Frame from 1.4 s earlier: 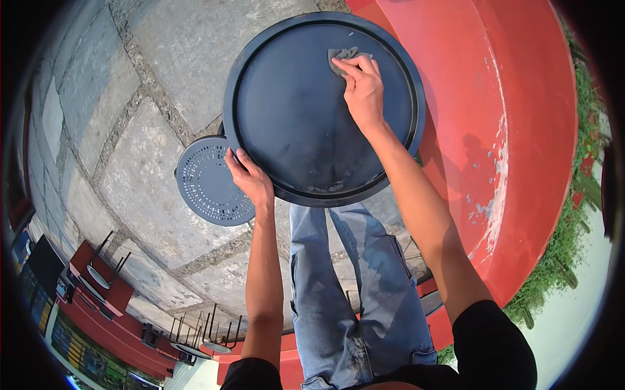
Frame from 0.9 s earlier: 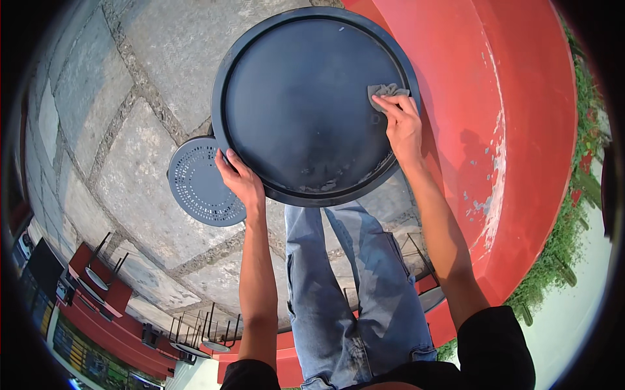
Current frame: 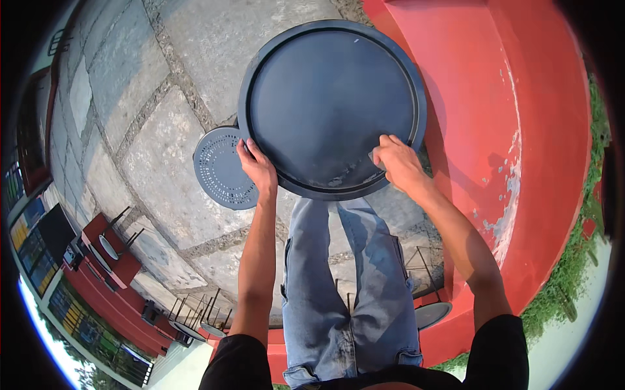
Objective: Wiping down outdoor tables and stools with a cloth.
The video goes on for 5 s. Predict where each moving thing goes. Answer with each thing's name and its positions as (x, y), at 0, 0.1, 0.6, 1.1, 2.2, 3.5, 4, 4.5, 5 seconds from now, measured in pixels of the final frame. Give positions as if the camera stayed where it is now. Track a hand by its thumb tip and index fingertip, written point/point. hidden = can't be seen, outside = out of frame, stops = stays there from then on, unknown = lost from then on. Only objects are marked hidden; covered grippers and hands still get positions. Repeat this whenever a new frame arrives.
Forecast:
grey cloth: (375, 156) (364, 181) (283, 214) (254, 215) (249, 172) (222, 188) (232, 165) (216, 157) (209, 144)
left hand: (250, 139)/(245, 137) (259, 135)/(255, 133) (206, 176)/(207, 176) (212, 174)/(218, 167) (196, 167)/(212, 156) (214, 168)/(221, 170) (210, 167)/(217, 169) (213, 168)/(218, 173) (210, 173)/(217, 166)
right hand: (389, 164)/(380, 159) (373, 187)/(360, 175) (293, 209)/(287, 200) (252, 213)/(258, 206) (255, 182)/(253, 175) (230, 195)/(224, 189) (237, 174)/(235, 168) (221, 161)/(220, 155) (216, 149)/(212, 143)

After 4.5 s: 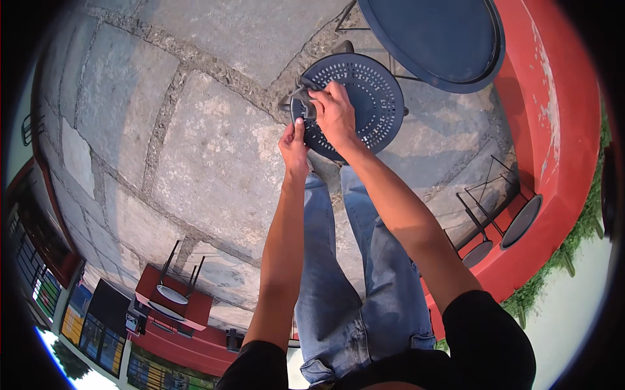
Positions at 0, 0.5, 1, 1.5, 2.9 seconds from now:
grey cloth: (306, 97) (293, 83) (297, 79) (381, 106) hidden
round perforated dark stool: (348, 106) (349, 104) (349, 102) (343, 104) (332, 171)
left hand: (298, 119)/(305, 125) (295, 128)/(299, 118) (314, 150)/(325, 140) (313, 147)/(318, 143) (302, 158)/(300, 155)
right hand: (313, 101)/(311, 93) (304, 86)/(299, 80) (307, 79)/(301, 71) (393, 114)/(390, 106) (392, 154)/(382, 159)

